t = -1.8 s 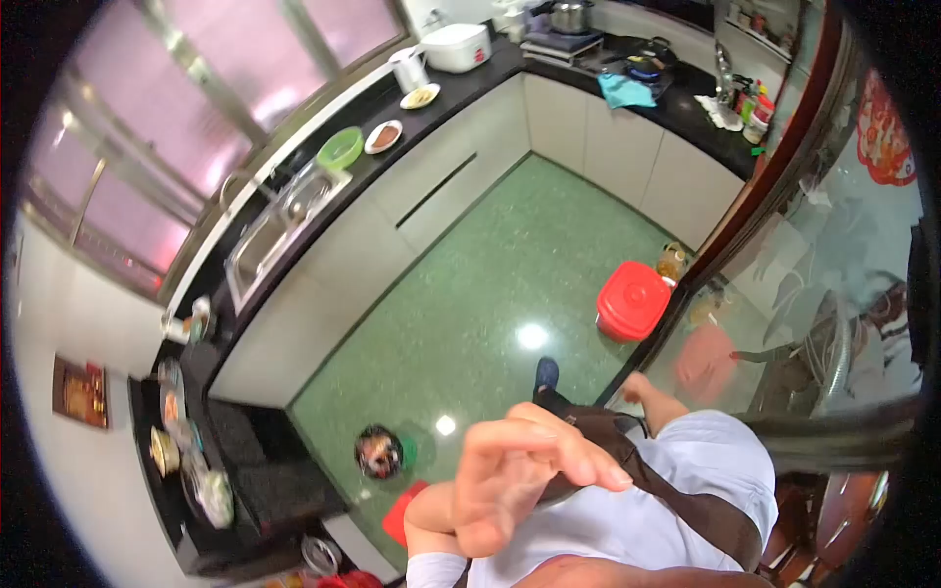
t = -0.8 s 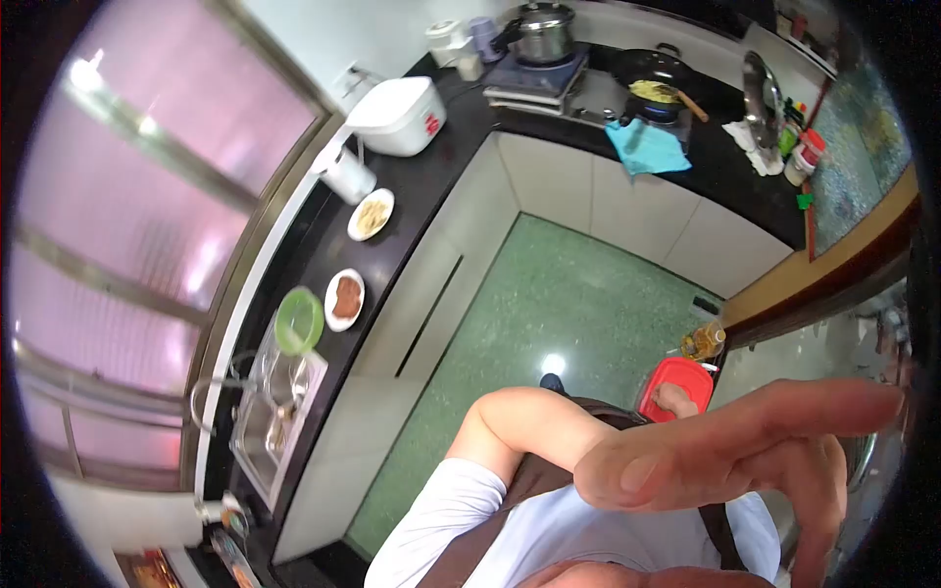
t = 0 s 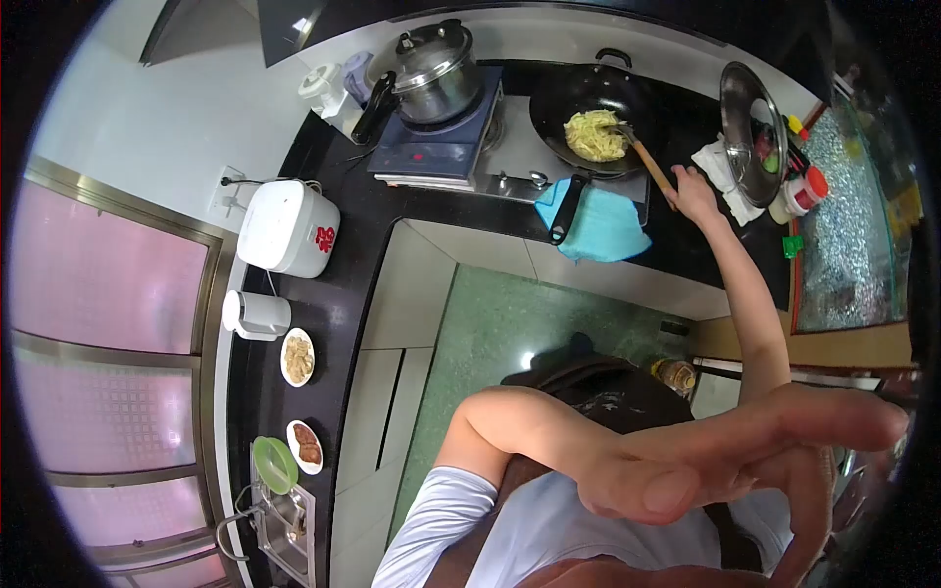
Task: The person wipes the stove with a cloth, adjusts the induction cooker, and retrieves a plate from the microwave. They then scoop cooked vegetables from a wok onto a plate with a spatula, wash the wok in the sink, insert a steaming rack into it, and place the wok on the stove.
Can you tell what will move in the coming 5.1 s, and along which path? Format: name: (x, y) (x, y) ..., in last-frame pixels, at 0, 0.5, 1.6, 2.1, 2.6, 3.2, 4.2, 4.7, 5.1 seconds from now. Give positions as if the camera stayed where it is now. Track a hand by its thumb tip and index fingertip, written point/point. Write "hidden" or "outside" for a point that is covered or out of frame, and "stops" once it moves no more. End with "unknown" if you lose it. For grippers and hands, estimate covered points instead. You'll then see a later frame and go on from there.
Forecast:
metal spatula with wooden handle: (644, 156) (635, 126) (620, 106) (613, 105) (621, 111) (615, 108) (608, 119) (633, 120) (611, 136)
left hand: (658, 467)/(875, 362) (558, 96)/(785, 120) (570, 239)/(557, 205) stops
right hand: (669, 187)/(678, 168) (660, 139)/(667, 144) (643, 107)/(646, 107) (634, 109)/(637, 110) (646, 110)/(647, 111) (639, 110)/(641, 110) (622, 121)/(623, 121) (651, 119)/(654, 122) (619, 136)/(644, 127)

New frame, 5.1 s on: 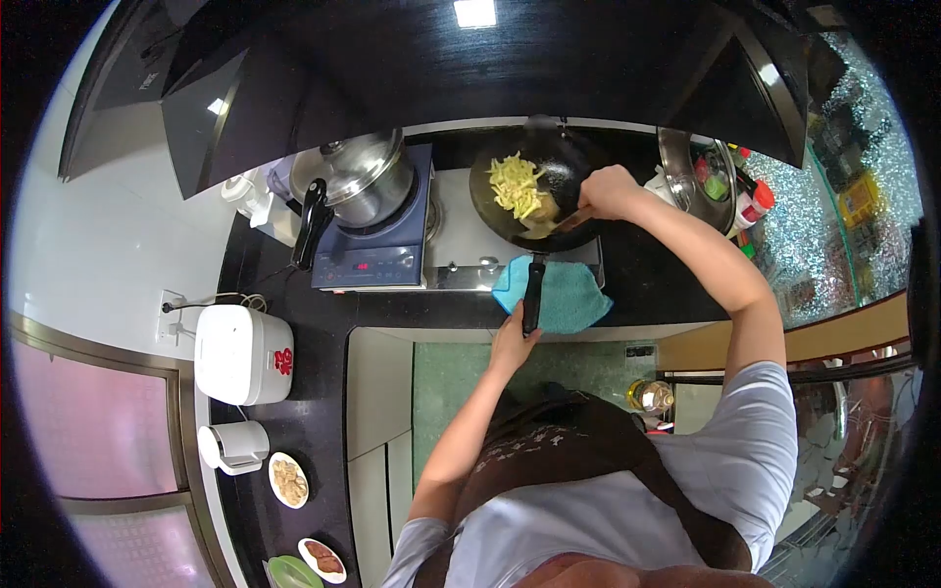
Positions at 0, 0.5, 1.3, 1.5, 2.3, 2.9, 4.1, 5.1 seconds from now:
black wok: (540, 187) (538, 189) (544, 189) (544, 190) (540, 192) (540, 192) (533, 235) (496, 404)
metal spatula with wooden handle: (568, 222) (564, 174) (567, 194) (576, 219) (545, 404) stops
light blue cloth: (557, 295) (557, 295) (557, 295) (557, 295) (557, 295) (555, 293) (612, 288) (593, 250)
left hand: (539, 331)/(518, 300) (539, 325)/(523, 301) (537, 299)/(540, 296) (536, 299)/(540, 296) (492, 255)/(488, 264) (519, 310)/(512, 308) (539, 369)/(530, 382) (602, 492)/(604, 502)
right hand: (578, 225)/(601, 207) (566, 175)/(576, 192) (589, 201)/(596, 202) (610, 215)/(613, 212) (667, 288)/(667, 269) (573, 320)/(562, 313) (586, 296)/(581, 288) (600, 270)/(589, 254)

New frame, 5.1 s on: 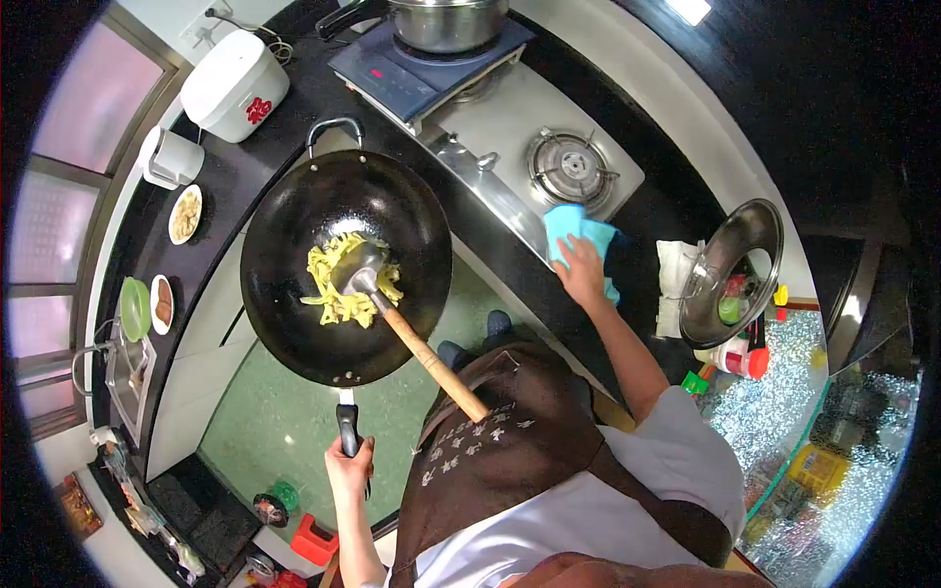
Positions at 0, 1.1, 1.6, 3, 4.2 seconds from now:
black wok: (347, 269) (341, 234) (345, 236) (355, 239) (356, 245)
light blue cloth: (579, 240) (494, 130) (506, 140) (681, 190) (580, 59)
left hand: (370, 438)/(364, 448) (381, 407)/(377, 419) (378, 408)/(372, 417) (382, 411)/(377, 419) (403, 407)/(400, 410)
right hand: (565, 259)/(569, 235) (482, 143)/(485, 125) (501, 145)/(497, 124) (680, 204)/(672, 191) (597, 66)/(580, 53)

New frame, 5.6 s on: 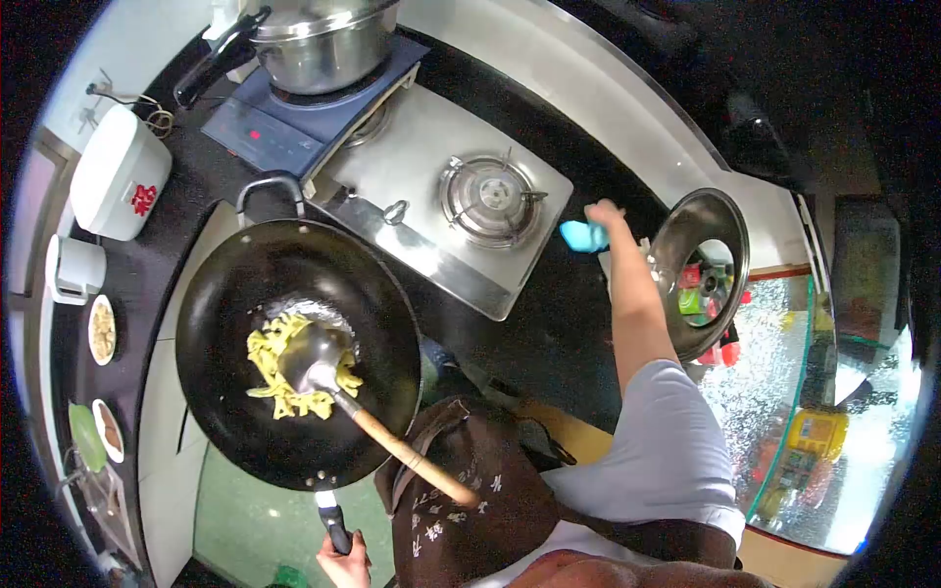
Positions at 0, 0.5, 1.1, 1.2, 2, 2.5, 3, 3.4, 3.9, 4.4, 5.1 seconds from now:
black wok: (298, 354) (426, 257) (519, 187) (515, 187) (508, 172) stops
light blue cloth: (585, 235) (552, 344) (586, 380) (574, 376) (361, 392) (226, 388) (220, 308) (235, 249) (265, 260) (278, 272) (277, 268)
left hand: (355, 529)/(353, 544) (373, 456)/(361, 462) (462, 332)/(447, 328) (465, 326)/(449, 317) (333, 340)/(337, 327) (183, 394)/(189, 388) (177, 375)/(183, 369) (181, 287)/(187, 283) (197, 246)/(206, 230) (221, 237)/(241, 190) (240, 216)/(259, 165)
right hand: (587, 208)/(599, 203) (541, 369)/(547, 336) (579, 399)/(579, 370) (572, 395)/(565, 370) (379, 413)/(355, 361) (224, 390)/(219, 350) (217, 310)/(219, 275) (237, 266)/(240, 232) (264, 272)/(279, 236) (280, 283)/(297, 247) (281, 278)/(298, 243)

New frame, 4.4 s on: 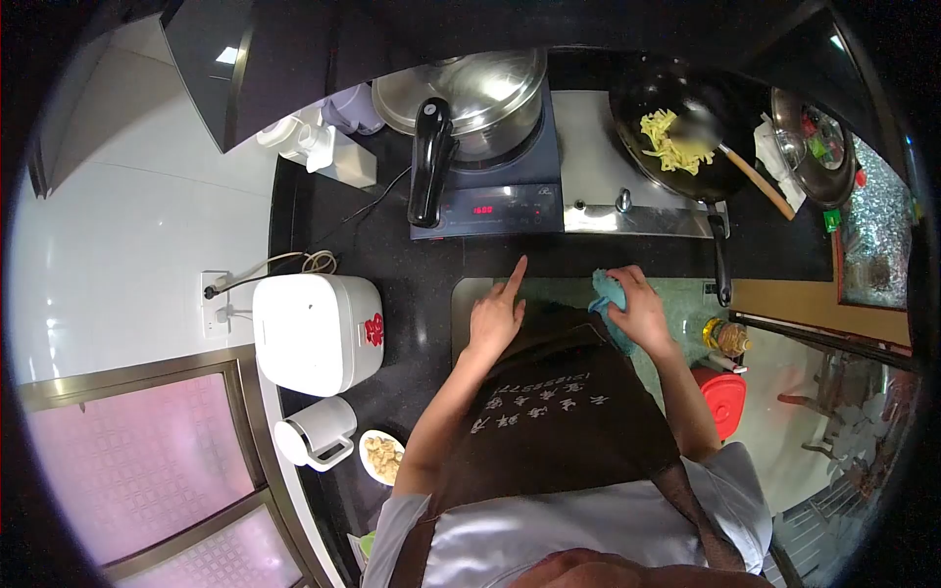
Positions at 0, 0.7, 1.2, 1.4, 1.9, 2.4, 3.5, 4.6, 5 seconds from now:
light blue cloth: (609, 298) (605, 296) (602, 293) (602, 292) (597, 288) stops
left hand: (518, 306)/(519, 259) (518, 280)/(512, 232) stops
right hand: (615, 305)/(613, 272) (612, 301)/(610, 269) (608, 299)/(605, 267) (607, 298)/(603, 265) (603, 296)/(600, 262) (603, 292)/(597, 261) (599, 290)/(591, 259) (600, 290)/(591, 262) (598, 294)/(584, 266)

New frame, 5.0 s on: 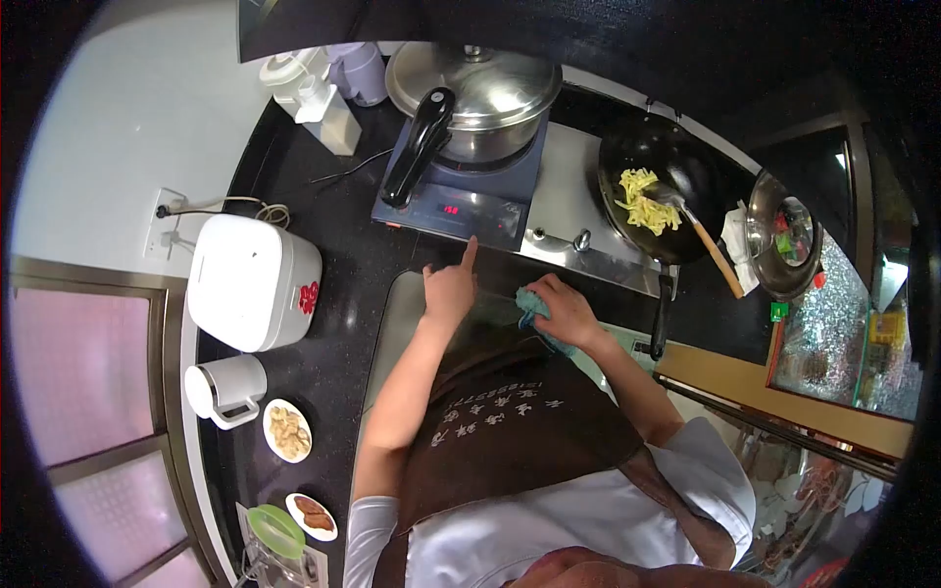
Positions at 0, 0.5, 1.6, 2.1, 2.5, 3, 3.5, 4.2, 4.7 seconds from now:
light blue cloth: (534, 309) (570, 379) (653, 386) (597, 330) (511, 276) (503, 273) stops
left hand: (470, 281)/(469, 241) (499, 347)/(495, 316) (472, 265)/(470, 220) (467, 267)/(464, 219) (422, 251)/(421, 203) (420, 242)/(424, 198) (433, 251)/(442, 205) (449, 261)/(459, 216) (447, 254)/(455, 209)
right hand: (538, 318)/(531, 288) (572, 380)/(563, 351) (658, 385)/(649, 359) (599, 328)/(586, 297) (517, 287)/(520, 236) (511, 290)/(520, 238) stops

